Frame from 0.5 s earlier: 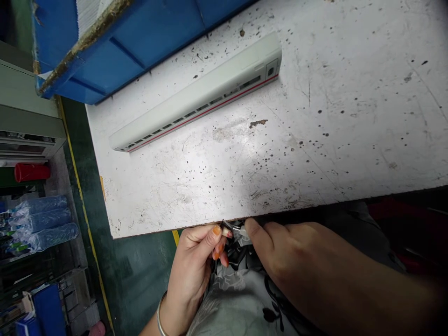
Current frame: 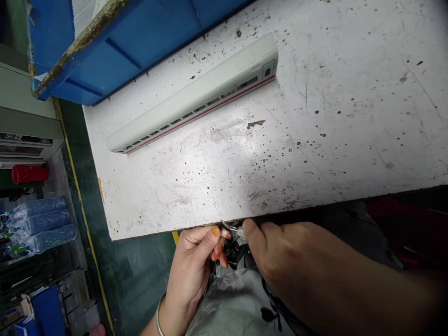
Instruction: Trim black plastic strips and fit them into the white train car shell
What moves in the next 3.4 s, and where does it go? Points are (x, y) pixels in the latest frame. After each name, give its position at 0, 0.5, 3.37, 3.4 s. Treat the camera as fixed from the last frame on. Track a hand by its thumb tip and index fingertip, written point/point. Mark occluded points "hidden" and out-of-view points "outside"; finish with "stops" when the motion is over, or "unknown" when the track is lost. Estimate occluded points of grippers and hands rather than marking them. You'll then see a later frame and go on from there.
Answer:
black plastic strip: (212, 261) (211, 262) (211, 275) (211, 276)
left hand: (222, 226)/(224, 251) (222, 226)/(226, 247) (219, 228)/(227, 242) (218, 227)/(227, 242)

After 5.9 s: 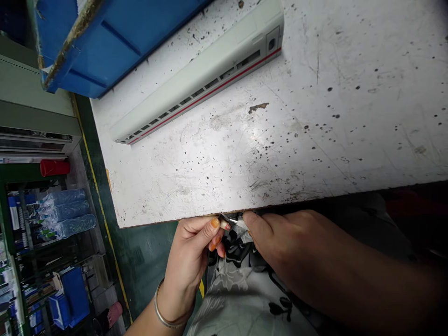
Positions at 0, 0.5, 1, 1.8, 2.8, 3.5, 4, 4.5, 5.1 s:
black plastic strip: (211, 259) (211, 258) (199, 275) (221, 241) (204, 260) stops
left hand: (223, 218)/(229, 231) (223, 219)/(230, 230) (214, 222)/(226, 242) (229, 242)/(231, 262) (222, 220)/(230, 236) (221, 220)/(231, 234) stops

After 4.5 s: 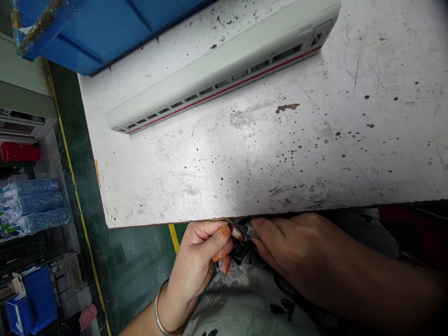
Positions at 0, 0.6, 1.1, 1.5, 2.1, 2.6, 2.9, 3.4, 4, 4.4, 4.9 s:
left hand: (234, 224)/(244, 239) (233, 223)/(245, 238) (233, 225)/(245, 237) (233, 225)/(244, 238) (234, 225)/(242, 239) (234, 224)/(229, 256) (235, 225)/(243, 240) (234, 224)/(243, 239) (233, 225)/(244, 239) (233, 223)/(245, 234) (233, 224)/(245, 235)
right hand: (276, 246)/(260, 250) (280, 251)/(263, 252) (280, 250)/(262, 251) (280, 251)/(265, 252) (280, 248)/(270, 254) (283, 251)/(263, 254) (282, 253)/(269, 256) (281, 251)/(268, 256) (285, 252)/(281, 263) (287, 250)/(278, 259) (282, 246)/(267, 252)

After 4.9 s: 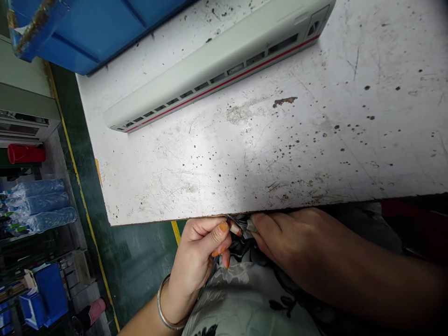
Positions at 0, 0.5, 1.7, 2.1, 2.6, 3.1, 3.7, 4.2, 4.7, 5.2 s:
right hand: (281, 242)/(266, 248) (282, 245)/(268, 254) (283, 249)/(273, 253) (281, 246)/(269, 253) (282, 245)/(269, 254) (280, 245)/(270, 252) (275, 246)/(272, 255) (277, 241)/(271, 252) (279, 242)/(269, 248) (277, 242)/(271, 253)

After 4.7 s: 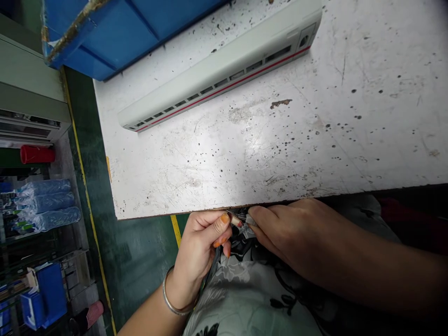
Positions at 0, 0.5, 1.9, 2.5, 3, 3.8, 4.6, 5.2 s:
black plastic strip: (217, 257) (217, 255) (217, 254) (217, 254) (214, 268) outside outside (200, 286)
craft knife with taped handle: (249, 219) (249, 219) (251, 220) (250, 219) (261, 217) (256, 246) (261, 266) (264, 231)
left hand: (233, 213)/(241, 229) (234, 213)/(242, 225) (233, 212)/(242, 227) (233, 213)/(243, 224) (232, 223)/(237, 238) (192, 280)/(196, 266) (185, 314)/(188, 299) (207, 240)/(226, 241)
right hand: (277, 235)/(267, 240) (275, 235)/(269, 245) (273, 239)/(269, 245) (278, 238)/(271, 246) (275, 226)/(281, 243) (251, 263)/(258, 263) (257, 287)/(267, 284) (261, 242)/(266, 247)

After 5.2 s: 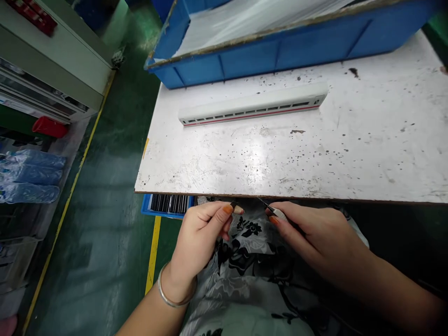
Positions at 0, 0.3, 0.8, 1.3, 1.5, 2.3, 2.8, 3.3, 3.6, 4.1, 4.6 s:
black plastic strip: (218, 242) (210, 238) (214, 237) (226, 233) (226, 231) stops
craft knife with taped handle: (276, 212) (275, 206) (275, 207) (261, 209) (257, 210) stops
left hand: (234, 205)/(244, 215) (224, 193)/(240, 206) (231, 197)/(242, 207) (241, 203)/(246, 211) (241, 204)/(242, 216) (239, 204)/(244, 213) (238, 203)/(243, 214) (238, 203)/(242, 216) (239, 202)/(241, 216) (239, 202)/(241, 217) (242, 200)/(247, 210)
right hand: (273, 217)/(274, 227) (274, 212)/(269, 215) (273, 213)/(270, 215) (269, 215)/(270, 224) (267, 216)/(267, 225) (270, 220)/(262, 223) (270, 222)/(261, 223) (267, 218)/(260, 219) (266, 216)/(259, 219) (269, 220)/(261, 219) (265, 214)/(264, 221)

